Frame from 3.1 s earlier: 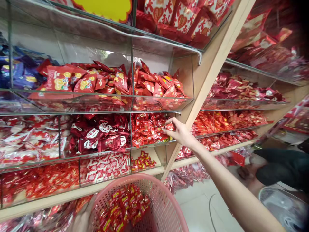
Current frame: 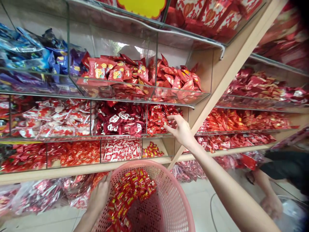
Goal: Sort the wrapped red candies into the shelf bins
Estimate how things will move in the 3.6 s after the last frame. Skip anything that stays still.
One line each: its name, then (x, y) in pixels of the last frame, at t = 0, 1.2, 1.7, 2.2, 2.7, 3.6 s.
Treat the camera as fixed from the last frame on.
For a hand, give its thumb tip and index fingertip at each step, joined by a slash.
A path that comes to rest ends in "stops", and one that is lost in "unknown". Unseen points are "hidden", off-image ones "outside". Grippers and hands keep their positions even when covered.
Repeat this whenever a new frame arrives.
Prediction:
pink plastic basket: (144, 211) (146, 202) (144, 228) outside stops
red wrapped candy: hidden (164, 113) (161, 149) (116, 230) stops
right hand: (165, 126)/(166, 119) (164, 113)/(167, 113) (163, 150)/(164, 150) (115, 230)/(119, 229) (116, 228)/(119, 226) (118, 221)/(121, 223)

